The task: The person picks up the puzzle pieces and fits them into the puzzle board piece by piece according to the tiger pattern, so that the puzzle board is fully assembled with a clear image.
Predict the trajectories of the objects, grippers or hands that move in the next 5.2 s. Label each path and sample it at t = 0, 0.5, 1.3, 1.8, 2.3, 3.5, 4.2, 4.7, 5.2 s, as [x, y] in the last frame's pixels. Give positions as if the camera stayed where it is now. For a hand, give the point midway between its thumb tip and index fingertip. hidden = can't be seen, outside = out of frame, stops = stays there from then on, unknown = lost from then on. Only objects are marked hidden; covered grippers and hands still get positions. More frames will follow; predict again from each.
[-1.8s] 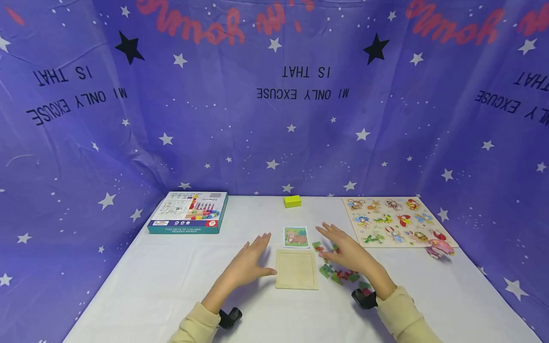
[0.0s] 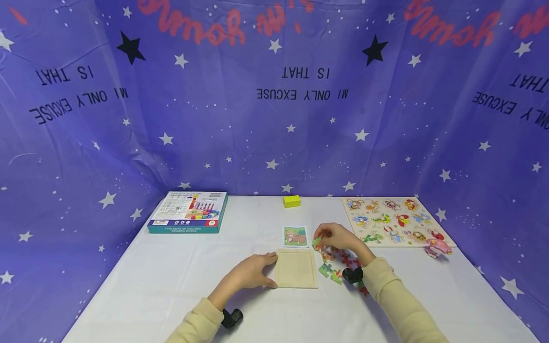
green and orange corner puzzle piece: [317, 243] [307, 248] [292, 256] [286, 257] stops
right hand: [317, 242] [305, 245] [288, 253] [284, 255] [282, 256] [284, 258] [315, 242] [336, 246] [335, 247]

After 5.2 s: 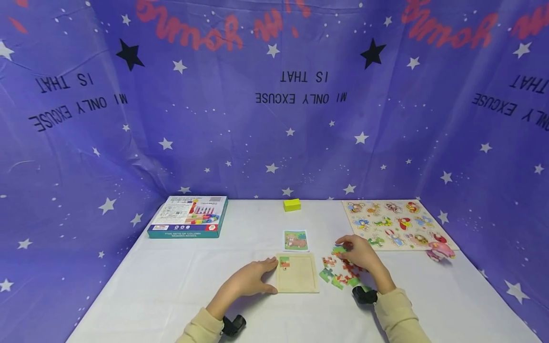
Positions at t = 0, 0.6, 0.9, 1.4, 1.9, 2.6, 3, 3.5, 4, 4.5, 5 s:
green and orange edge puzzle piece: [339, 251] [340, 251] [338, 245] [323, 247] [307, 256] [292, 260] stops
right hand: [336, 251] [341, 250] [339, 244] [323, 247] [306, 255] [293, 260] [292, 258] [292, 260] [292, 262] stops

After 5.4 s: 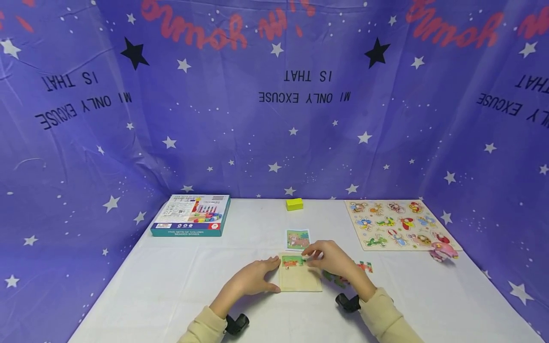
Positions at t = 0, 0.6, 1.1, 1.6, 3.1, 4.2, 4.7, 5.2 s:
green and teal corner puzzle piece: [329, 274] [328, 272] [329, 273] [331, 272] [310, 260] stops
right hand: [304, 262] [322, 277] [326, 278] [329, 276] [306, 260] [305, 261] stops

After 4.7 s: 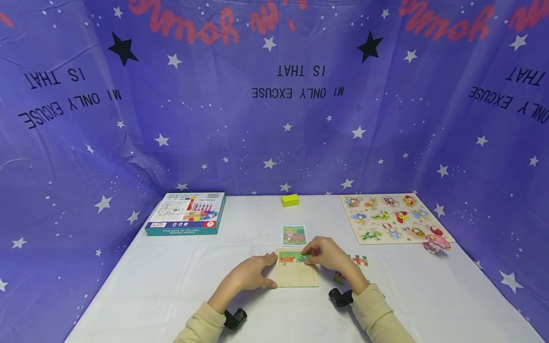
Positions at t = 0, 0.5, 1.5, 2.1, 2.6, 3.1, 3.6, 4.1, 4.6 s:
orange and white tiger puzzle piece: hidden hidden hidden [328, 256] [328, 255] [328, 255] [323, 255] [308, 260] [291, 264]
right hand: [303, 260] [302, 261] [309, 250] [321, 252] [325, 256] [326, 258] [321, 253] [306, 257] [289, 262]

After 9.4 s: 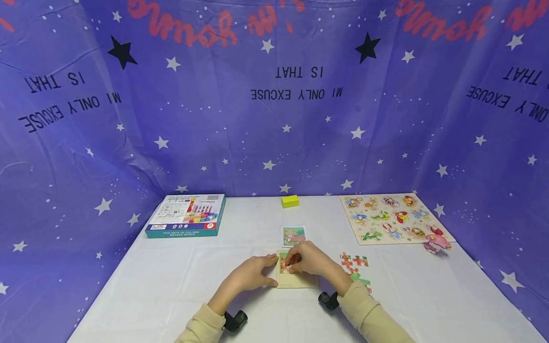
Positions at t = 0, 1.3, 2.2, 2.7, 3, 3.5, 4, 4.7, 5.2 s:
mostly orange tiger puzzle piece: [346, 260] hidden [347, 258] [346, 257] [341, 256] [325, 256] [312, 264] [297, 268] [295, 266]
right hand: [286, 271] [332, 256] [345, 261] [344, 255] [338, 252] [322, 252] [308, 258] [293, 264] [292, 265]

